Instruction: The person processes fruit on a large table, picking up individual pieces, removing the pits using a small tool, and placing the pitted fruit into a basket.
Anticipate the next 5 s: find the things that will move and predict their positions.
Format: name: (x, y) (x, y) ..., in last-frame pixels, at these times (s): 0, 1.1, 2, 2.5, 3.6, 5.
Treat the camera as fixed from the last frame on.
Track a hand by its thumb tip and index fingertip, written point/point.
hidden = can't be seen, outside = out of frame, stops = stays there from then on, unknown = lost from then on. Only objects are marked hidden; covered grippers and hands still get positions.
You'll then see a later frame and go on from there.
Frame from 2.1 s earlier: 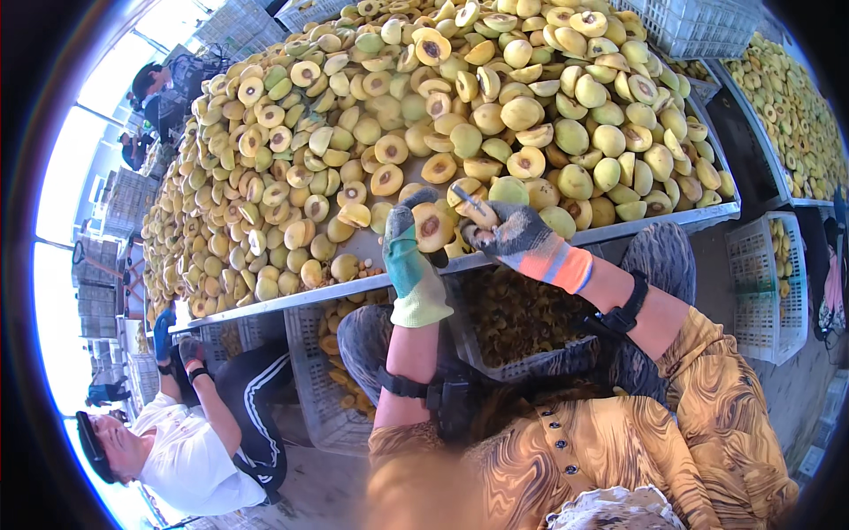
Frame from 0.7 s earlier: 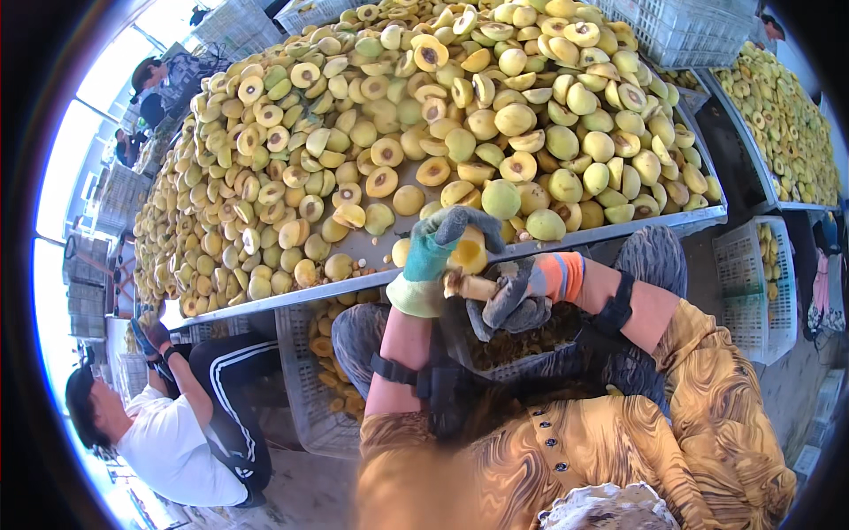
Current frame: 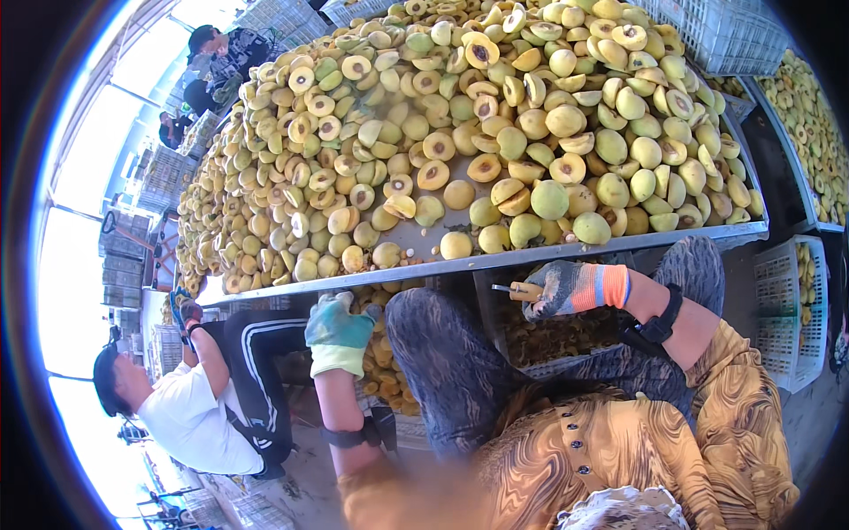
wooden-handled pitting tool: (523, 291) (549, 196) (526, 235) (522, 232) (526, 235) (528, 296)
yellow peach half: (399, 207) (513, 214) (489, 219) (498, 228) (503, 221) hidden
left hand: (366, 295)/(350, 292) (520, 204)/(515, 203) (465, 188)/(483, 185) (481, 198)/(489, 195) (513, 193)/(517, 187) (364, 271)/(355, 268)
right hand: (534, 310)/(533, 305) (541, 216)/(534, 200) (515, 257)/(511, 249) (514, 253)/(518, 247) (530, 262)/(532, 277) (529, 320)/(545, 318)

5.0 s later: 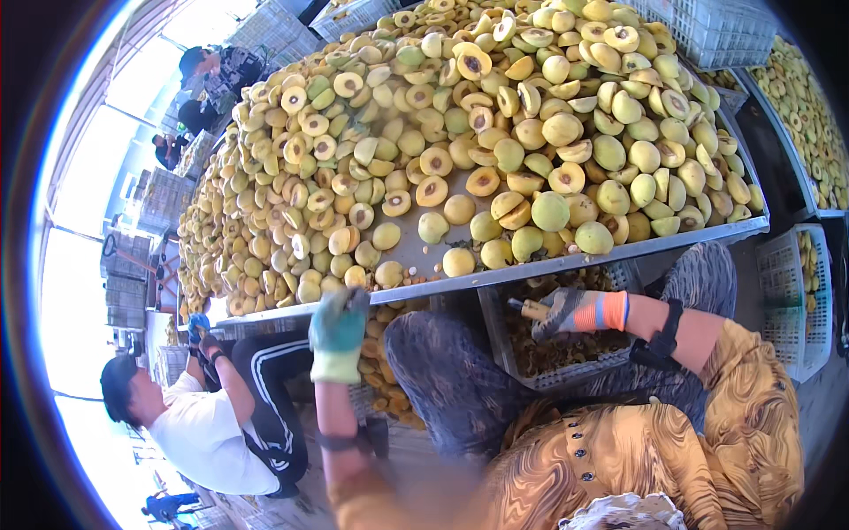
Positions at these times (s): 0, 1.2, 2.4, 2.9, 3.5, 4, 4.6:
wooden-handled pitting tool: (532, 309) (519, 242) (529, 294) (519, 298) (530, 254) (522, 233) (520, 250)
yellow peach half: (431, 191) (498, 244) (466, 266) hidden hidden hidden hidden
yellow peach half: (435, 162) (435, 162) (435, 162) (435, 162) (443, 175) (486, 228) (503, 243)
left hand: (366, 293)/(356, 290) (485, 210)/(493, 212) (453, 228)/(464, 223) (381, 227)/(370, 230) (454, 176)/(439, 162) (480, 213)/(480, 201) (496, 210)/(506, 210)
right hand: (533, 333)/(550, 329) (511, 266)/(517, 262) (544, 313)/(536, 307) (524, 322)/(518, 312) (529, 281)/(520, 272) (510, 255)/(512, 257) (511, 284)/(515, 258)

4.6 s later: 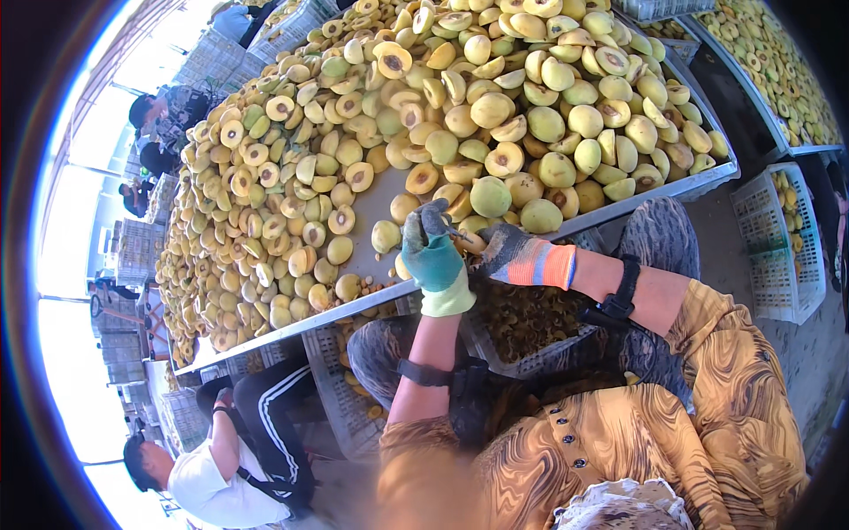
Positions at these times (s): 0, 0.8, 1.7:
right hand: (464, 278)/(466, 250) (480, 270)/(493, 280) (478, 262)/(475, 248)

